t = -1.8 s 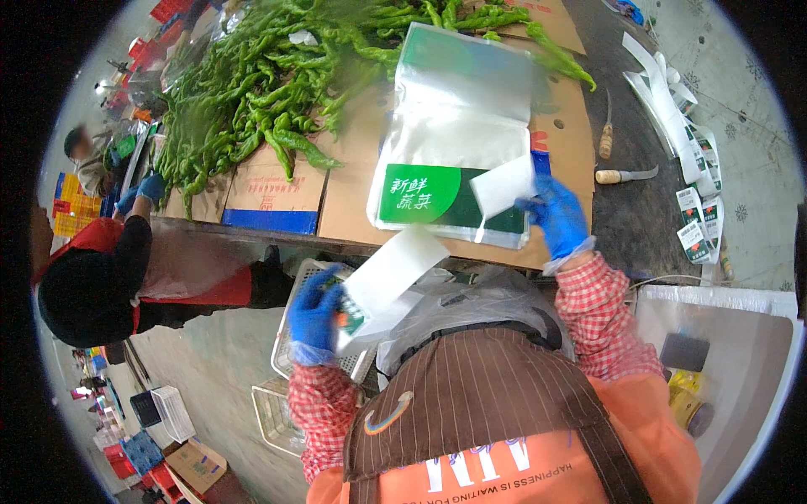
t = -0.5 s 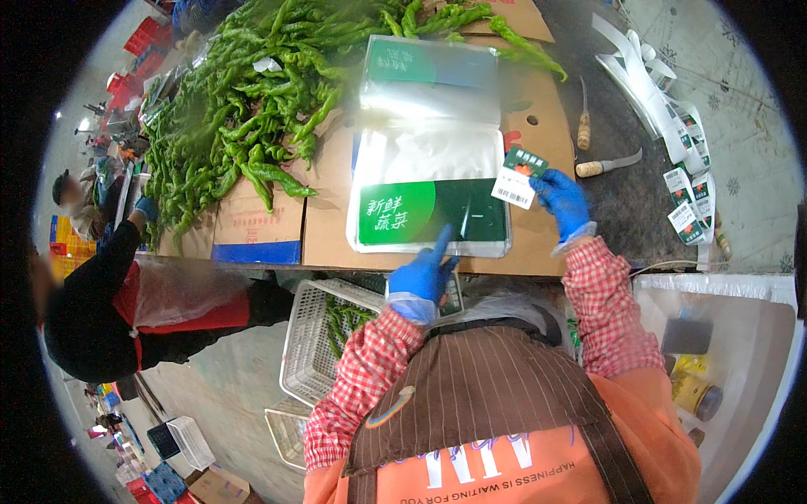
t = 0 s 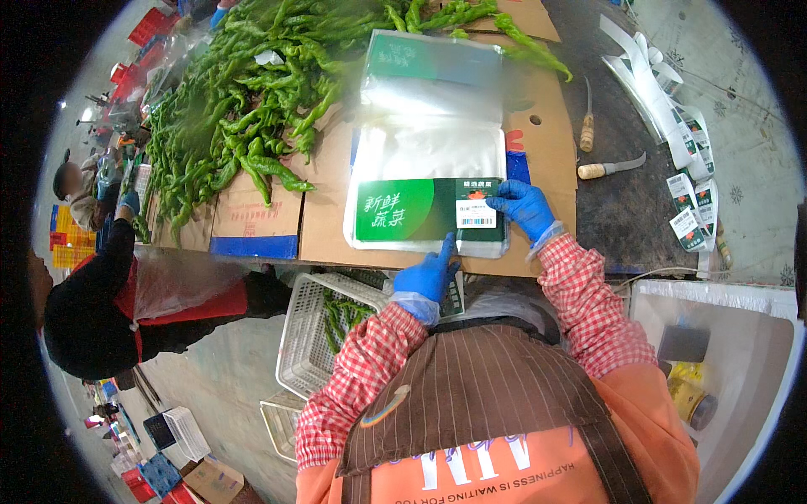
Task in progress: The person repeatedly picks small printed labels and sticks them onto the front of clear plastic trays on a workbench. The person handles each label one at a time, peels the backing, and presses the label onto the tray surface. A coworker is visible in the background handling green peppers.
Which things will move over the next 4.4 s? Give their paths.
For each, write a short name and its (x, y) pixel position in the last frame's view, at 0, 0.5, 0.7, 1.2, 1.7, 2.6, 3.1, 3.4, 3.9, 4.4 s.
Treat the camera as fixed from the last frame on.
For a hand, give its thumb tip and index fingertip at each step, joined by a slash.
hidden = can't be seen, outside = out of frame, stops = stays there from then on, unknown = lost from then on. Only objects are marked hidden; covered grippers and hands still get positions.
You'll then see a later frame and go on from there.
strip of labels on white backing: (451, 295) (453, 294) (455, 292) (457, 290) (408, 328) (388, 334) (380, 321) (383, 298) (397, 313) (418, 272)
clear plastic bag with green band: (427, 189) (427, 189) (427, 189) (427, 189) (427, 189) (428, 191) (427, 76) (440, 75) (434, 76) (433, 77)
left hand: (455, 269)/(451, 235) (456, 269)/(452, 234) (460, 263)/(453, 226) (465, 259)/(460, 219) (414, 308)/(406, 274) (383, 323)/(378, 297) (366, 312)/(365, 288) (367, 295)/(372, 275) (379, 312)/(385, 291) (406, 270)/(406, 248)
right hand: (488, 203)/(491, 198) (487, 203)/(491, 197) (486, 205)/(491, 199) (487, 203)/(507, 168) (517, 220)/(508, 199) (497, 211)/(490, 205) (507, 71)/(498, 76) (520, 49)/(513, 48) (511, 66)/(507, 66) (382, 172)/(343, 179)

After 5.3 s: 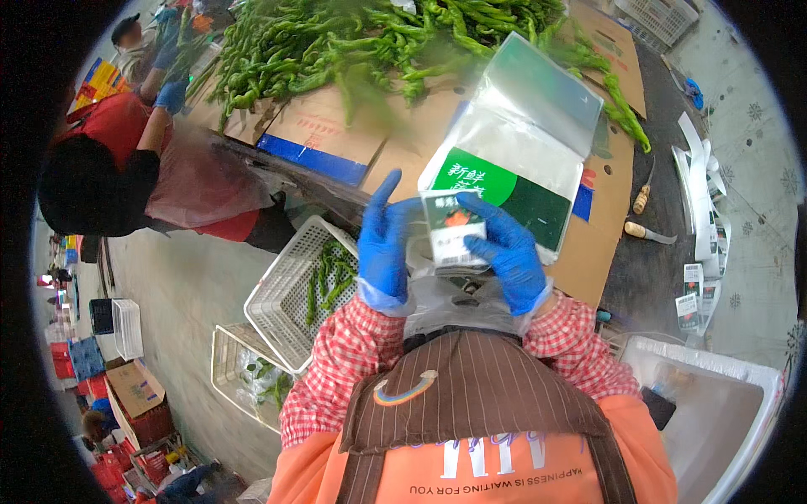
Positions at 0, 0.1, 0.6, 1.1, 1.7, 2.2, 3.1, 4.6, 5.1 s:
strip of labels on white backing: (454, 232) (466, 226) (460, 283) (364, 268) (464, 293) hidden hidden (418, 265) (446, 232)
green and white barcode label: hidden hidden hidden (571, 201) (507, 247) (564, 211) (532, 216) hidden hidden
clear plastic bag with green band: (507, 179) (507, 179) (507, 179) (507, 179) (507, 179) (507, 179) (507, 179) (537, 92) (544, 95)
left hand: (407, 213)/(413, 193) (443, 252)/(449, 233) (458, 280)/(456, 251) (330, 225)/(333, 198) (490, 250)/(487, 248) (489, 252)/(498, 218) (494, 259)/(505, 223) (411, 258)/(411, 228) (434, 214)/(417, 170)
right hand: (468, 238)/(465, 199) (485, 232)/(481, 198) (480, 266)/(474, 247) (591, 222)/(583, 214) (535, 253)/(541, 232) (575, 218)/(575, 216) (546, 217)/(548, 216) (593, 136)/(585, 136) (479, 254)/(468, 225)

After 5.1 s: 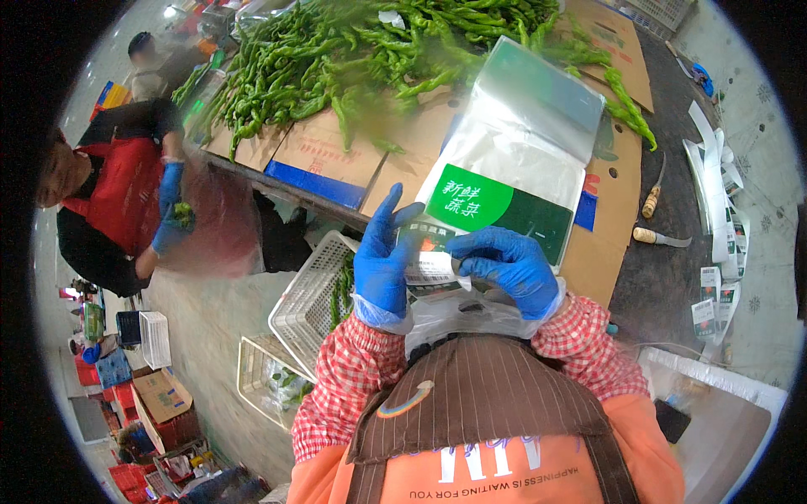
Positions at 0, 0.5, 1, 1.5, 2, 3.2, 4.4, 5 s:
strip of labels on white backing: (431, 256) (470, 272) (461, 300) (382, 273) (467, 298) (481, 297) hidden hidden
green and white barcode label: hidden hidden hidden (557, 219) (505, 252) (536, 227) stops
left hand: (419, 239)/(401, 195) (454, 284)/(456, 257) (459, 301)/(462, 276) (351, 247)/(354, 221) (486, 260)/(488, 259) (493, 271)/(503, 234) (504, 269)/(518, 236) (499, 267)/(502, 229)
right hand: (464, 276)/(452, 248) (491, 259)/(482, 237) (483, 287)/(477, 266) (576, 239)/(572, 227) (526, 272)/(538, 239) (544, 228)/(547, 227) (549, 226)/(571, 203) (550, 238)/(567, 211)

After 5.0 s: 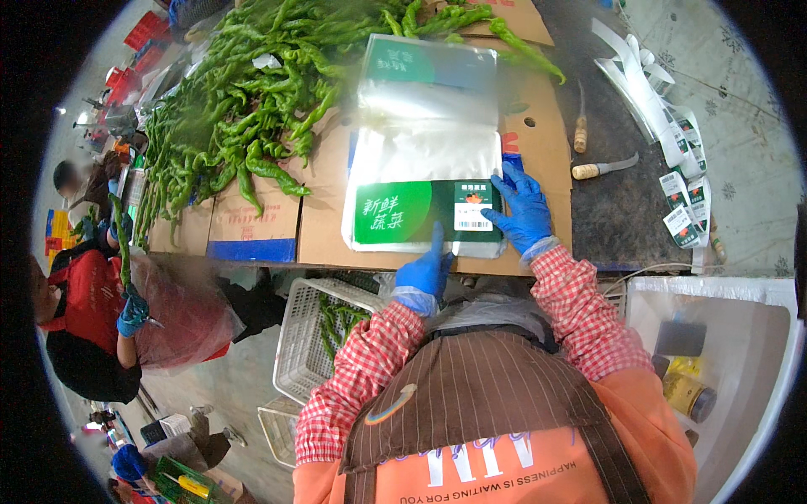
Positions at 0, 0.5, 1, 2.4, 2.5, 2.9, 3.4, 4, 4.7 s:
strip of labels on white backing: hidden hidden hidden hidden hidden (406, 315) (389, 338) (370, 289) (401, 315)
green and white barcode label: (473, 207) (473, 206) (494, 195) (473, 206) (473, 205) (473, 207) hidden hidden hidden
clear plastic bag with green band: (425, 190) (425, 190) (425, 190) (425, 190) (425, 190) (425, 190) (432, 155) (429, 80) (429, 80)
left hand: (450, 261)/(437, 223) (451, 259)/(439, 222) (449, 261)/(439, 222) (441, 264)/(457, 227) (444, 264)/(456, 227) (398, 289)/(399, 273) (388, 317)/(382, 290) (348, 290)/(322, 258) (397, 317)/(386, 291)
right hand: (488, 214)/(496, 180) (490, 196)/(493, 186) (512, 187)/(517, 175) (487, 193)/(494, 160) (490, 191)/(499, 156) (507, 238)/(500, 218) (496, 152)/(490, 152) (400, 306)/(382, 281) (408, 306)/(394, 280)

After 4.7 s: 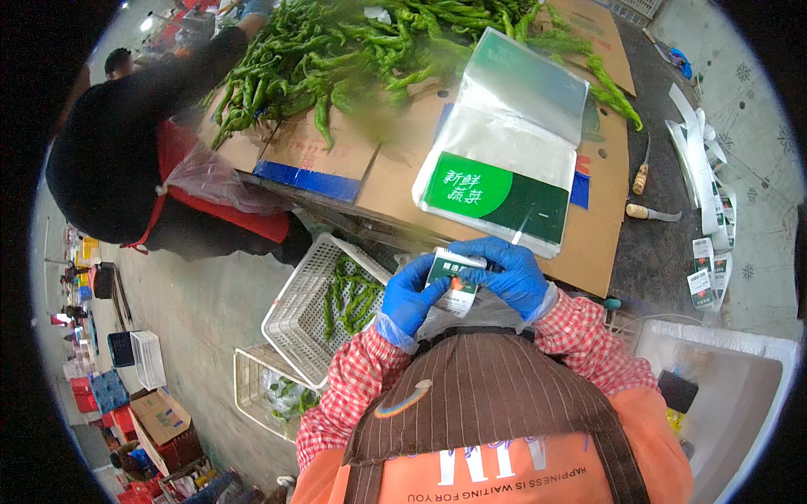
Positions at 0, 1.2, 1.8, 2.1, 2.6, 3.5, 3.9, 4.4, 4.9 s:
strip of labels on white backing: (454, 282) (472, 293) hidden hidden hidden hidden hidden hidden hidden
green and white barcode label: hidden (511, 247) (539, 207) stops
left hand: (447, 284)/(442, 258) (490, 246)/(490, 241) (494, 253)/(499, 219) (493, 253)/(499, 221) (499, 251)/(504, 217) (512, 251)/(506, 212) (512, 251)/(506, 212) (512, 252)/(521, 221) (510, 249)/(521, 220)
right hand: (467, 274)/(461, 246) (529, 246)/(531, 233) (550, 209)/(552, 207) (545, 210)/(547, 207) (543, 213)/(548, 209) (552, 208)/(552, 207) (546, 210)/(547, 206) (545, 209)/(551, 207) (547, 208)/(570, 196)

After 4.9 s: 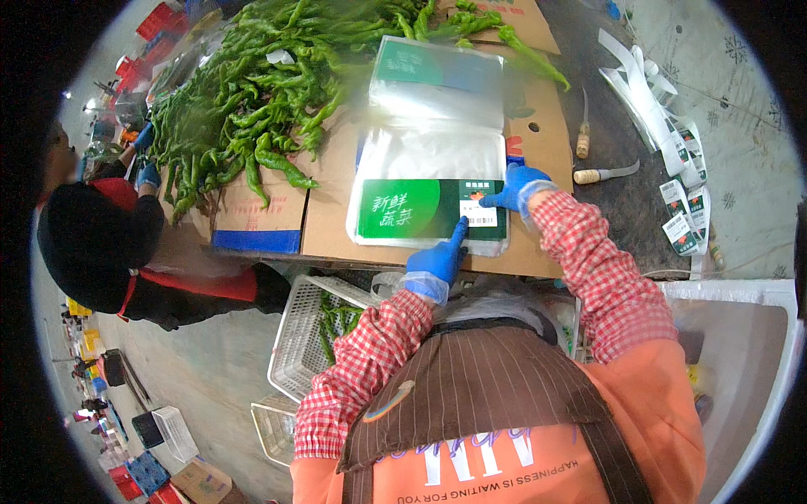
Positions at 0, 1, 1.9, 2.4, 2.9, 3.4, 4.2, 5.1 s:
strip of labels on white backing: hidden (377, 340) (377, 282) (406, 291) (406, 301) (418, 312) (451, 296) (458, 297)
green and white barcode label: hidden hidden hidden hidden hidden (428, 233) (508, 186) (473, 207)
clear plastic bag with green band: (429, 189) (428, 183) (437, 82) stops
left hand: (461, 254)/(465, 221) (368, 332)/(362, 303) (345, 270)/(339, 247) (414, 301)/(403, 278) (394, 315)/(389, 295) (400, 263)/(419, 271) (444, 257)/(437, 221) (453, 267)/(451, 229)
right hand: (489, 202)/(513, 181) (487, 183)/(487, 188) (400, 292)/(383, 269) (423, 263)/(415, 241) (464, 229)/(457, 232) (451, 256)/(446, 242) (522, 192)/(522, 189) (487, 202)/(490, 198)

